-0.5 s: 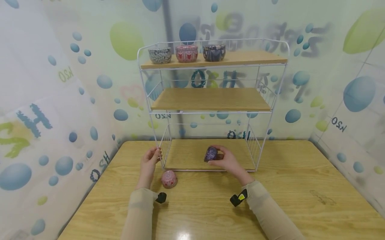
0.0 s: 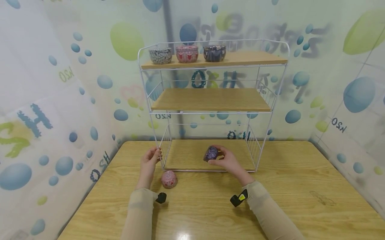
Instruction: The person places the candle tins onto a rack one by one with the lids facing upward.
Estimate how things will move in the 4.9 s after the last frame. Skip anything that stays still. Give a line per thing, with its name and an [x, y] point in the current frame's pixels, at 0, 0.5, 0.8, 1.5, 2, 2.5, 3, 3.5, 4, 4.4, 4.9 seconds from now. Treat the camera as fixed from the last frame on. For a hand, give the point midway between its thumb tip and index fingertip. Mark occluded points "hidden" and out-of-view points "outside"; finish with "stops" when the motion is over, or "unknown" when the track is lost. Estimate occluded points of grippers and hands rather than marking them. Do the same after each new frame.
purple patterned candle tin: [211, 154] [210, 155] [210, 155] [210, 154] [211, 155] [211, 154] [210, 152] [210, 149] [213, 145] [215, 140] [221, 134]
right hand: [208, 154] [208, 154] [208, 154] [208, 154] [208, 155] [208, 154] [206, 152] [207, 150] [209, 145] [212, 140] [217, 134]

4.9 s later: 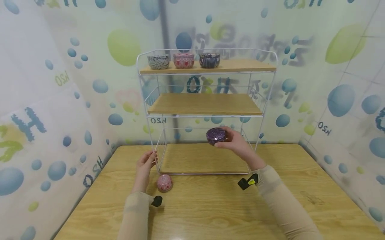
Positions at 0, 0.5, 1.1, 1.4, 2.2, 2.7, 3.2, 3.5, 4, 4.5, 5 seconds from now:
purple patterned candle tin: [216, 137] [218, 130] [221, 123] [223, 119] [227, 107] [232, 96] [237, 84] [241, 76] [245, 64] [244, 58] [242, 56]
right hand: [212, 137] [214, 130] [218, 123] [219, 120] [223, 106] [228, 95] [232, 83] [236, 76] [240, 62] [240, 57] [238, 54]

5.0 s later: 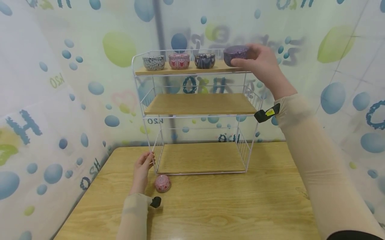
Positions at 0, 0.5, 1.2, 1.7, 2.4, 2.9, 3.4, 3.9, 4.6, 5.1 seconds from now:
right hand: [232, 54] [229, 55] [227, 58] [227, 61] [232, 52] [239, 47] [240, 62] [212, 106] [190, 140] [181, 158]

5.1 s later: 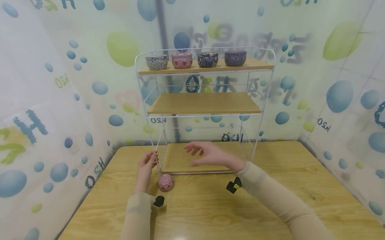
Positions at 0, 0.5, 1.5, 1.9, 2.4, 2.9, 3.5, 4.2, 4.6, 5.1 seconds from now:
pink patterned candle tin: [166, 182] [166, 182] [166, 182] [166, 182] [166, 182] [169, 183] [184, 173] [196, 160] [199, 159] [200, 158]
right hand: [183, 157] [176, 167] [163, 180] [160, 182] [159, 182] [162, 183] [179, 174] [191, 160] [195, 158] [197, 157]

